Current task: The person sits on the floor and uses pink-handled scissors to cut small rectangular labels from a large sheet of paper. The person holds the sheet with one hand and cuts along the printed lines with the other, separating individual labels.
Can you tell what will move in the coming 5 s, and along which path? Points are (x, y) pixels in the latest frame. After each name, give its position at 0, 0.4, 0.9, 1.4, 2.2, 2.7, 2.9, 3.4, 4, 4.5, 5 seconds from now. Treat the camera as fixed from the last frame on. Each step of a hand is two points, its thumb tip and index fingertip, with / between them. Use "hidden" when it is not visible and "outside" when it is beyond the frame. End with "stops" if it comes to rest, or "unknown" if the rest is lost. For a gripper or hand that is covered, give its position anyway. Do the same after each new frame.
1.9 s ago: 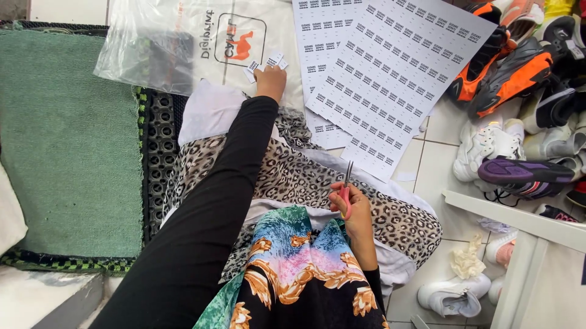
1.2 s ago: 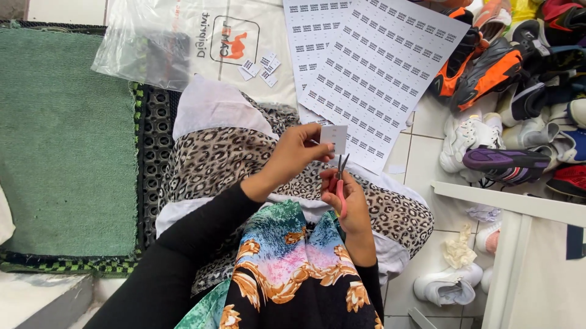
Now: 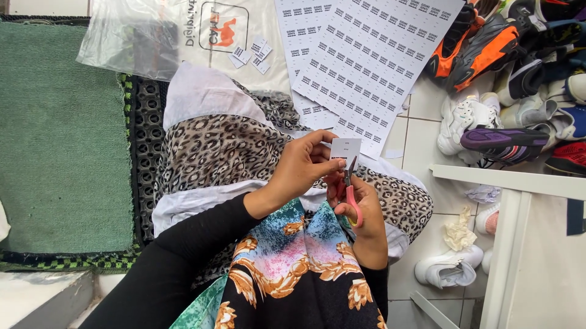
pink-handled scissors: (351, 192) (350, 191) (349, 188) (349, 188) (353, 182) (347, 133) (345, 122) (343, 119) (351, 125) (356, 136) (357, 136)
small square paper label: (345, 153) (348, 153) (349, 156) (349, 159) (348, 161) (342, 114) (340, 103) (340, 102) (318, 86) hidden hidden
left hand: (343, 165)/(343, 145) (345, 165)/(345, 143) (345, 168)/(348, 144) (345, 170)/(349, 148) (344, 171)/(348, 151) (340, 126)/(343, 114) (339, 115)/(340, 103) (339, 113)/(339, 101) (318, 96)/(320, 88) (260, 63)/(262, 56) (252, 55)/(250, 44)
right hand: (332, 210)/(332, 183) (330, 201)/(333, 181) (327, 204)/(334, 185) (327, 200)/(335, 186) (334, 191)/(339, 180) (333, 131)/(334, 132) (331, 119)/(333, 122) (328, 114)/(333, 119) (337, 120)/(342, 123) (342, 132)/(345, 136) (341, 134)/(345, 137)

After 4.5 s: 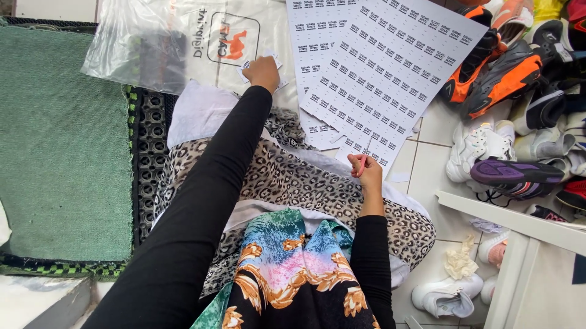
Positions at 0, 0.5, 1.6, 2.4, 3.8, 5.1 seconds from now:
pink-handled scissors: (363, 160) (363, 160) (361, 159) (360, 162) (357, 173) (347, 170)
small narrow paper label: hidden hidden hidden (261, 55) (337, 140) (342, 133)
left hand: (269, 76)/(271, 68) (261, 66)/(260, 54) (262, 71)/(266, 59) (250, 68)/(253, 61) (332, 149)/(326, 132) (339, 143)/(337, 120)
right hand: (348, 155)/(351, 159) (347, 156)/(352, 159) (345, 156)/(350, 159) (344, 160)/(349, 162) (333, 171)/(344, 157) (328, 177)/(329, 159)

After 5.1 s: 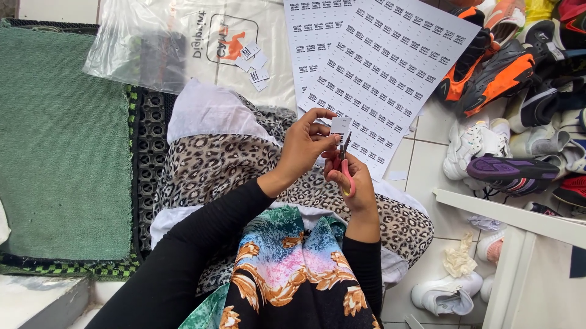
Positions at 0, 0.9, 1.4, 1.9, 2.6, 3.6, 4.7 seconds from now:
left hand: (337, 138)/(334, 116) (337, 135)/(335, 114) (339, 133)/(337, 113) (337, 134)/(337, 114) (338, 140)/(340, 119) (337, 145)/(340, 125) (258, 63)/(254, 53)
right hand: (327, 173)/(327, 155) (331, 167)/(329, 154) (329, 167)/(328, 154) (327, 165)/(328, 155) (328, 165)/(330, 155) (326, 161)/(331, 157) (337, 163)/(340, 166)

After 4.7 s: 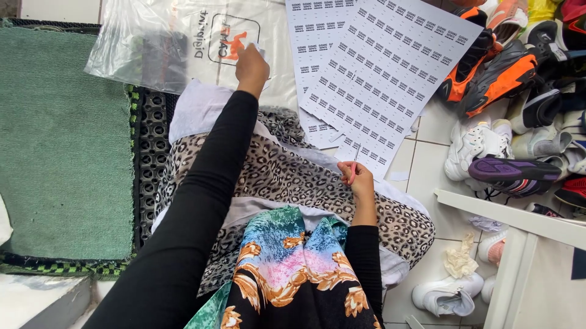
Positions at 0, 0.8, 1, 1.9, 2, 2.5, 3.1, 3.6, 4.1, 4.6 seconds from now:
pink-handled scissors: (353, 168) (345, 170) (345, 168) (403, 168) (402, 169) (383, 164) (373, 153) (381, 157) (381, 157) (360, 149)
large printed label sheet: (390, 79) (390, 79) (390, 79) (386, 78) (386, 78) (386, 78) (385, 76) (387, 76) (355, 60) (349, 70)
left hand: (258, 63)/(255, 52) (342, 91)/(346, 89) (342, 88)/(348, 85) (376, 154)/(388, 154) (363, 151)/(374, 147) (346, 139)/(351, 135) (337, 132)/(312, 109) (330, 104)/(326, 101) (312, 85)/(307, 83) (339, 136)/(328, 121)
right hand: (338, 163)/(340, 166) (328, 167)/(336, 169) (329, 165)/(337, 166) (391, 156)/(397, 159) (389, 158)/(396, 162) (368, 159)/(379, 160) (364, 158)/(376, 152) (378, 161)/(383, 158) (369, 161)/(384, 158) (349, 153)/(363, 145)

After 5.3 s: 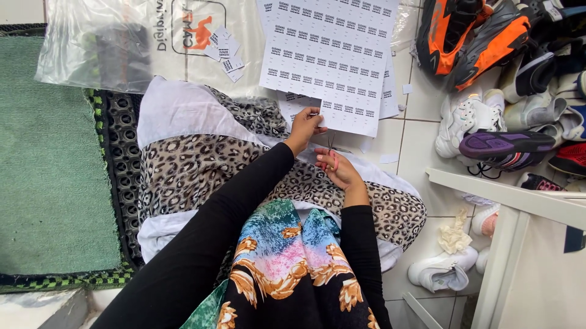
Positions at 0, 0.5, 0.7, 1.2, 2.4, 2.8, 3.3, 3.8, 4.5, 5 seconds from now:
pink-handled scissors: (331, 155) (330, 148) (332, 143) stops
right hand: (316, 157)/(315, 148) (318, 150)/(317, 145) (325, 141)/(319, 141) (326, 139)/(321, 140) stops

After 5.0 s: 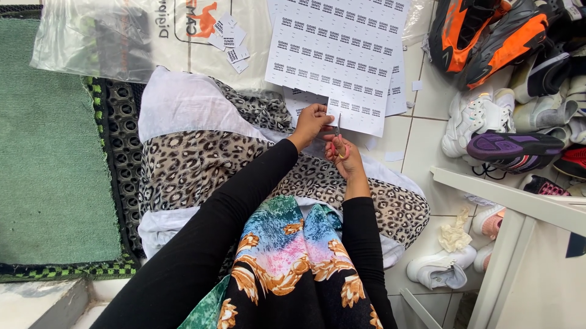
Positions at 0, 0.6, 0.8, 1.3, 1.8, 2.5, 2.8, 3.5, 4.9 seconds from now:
right hand: (334, 134)/(326, 135) (331, 134)/(326, 136) (331, 134)/(326, 136) (332, 131)/(328, 136) (330, 129)/(328, 135) (330, 125)/(329, 134) stops

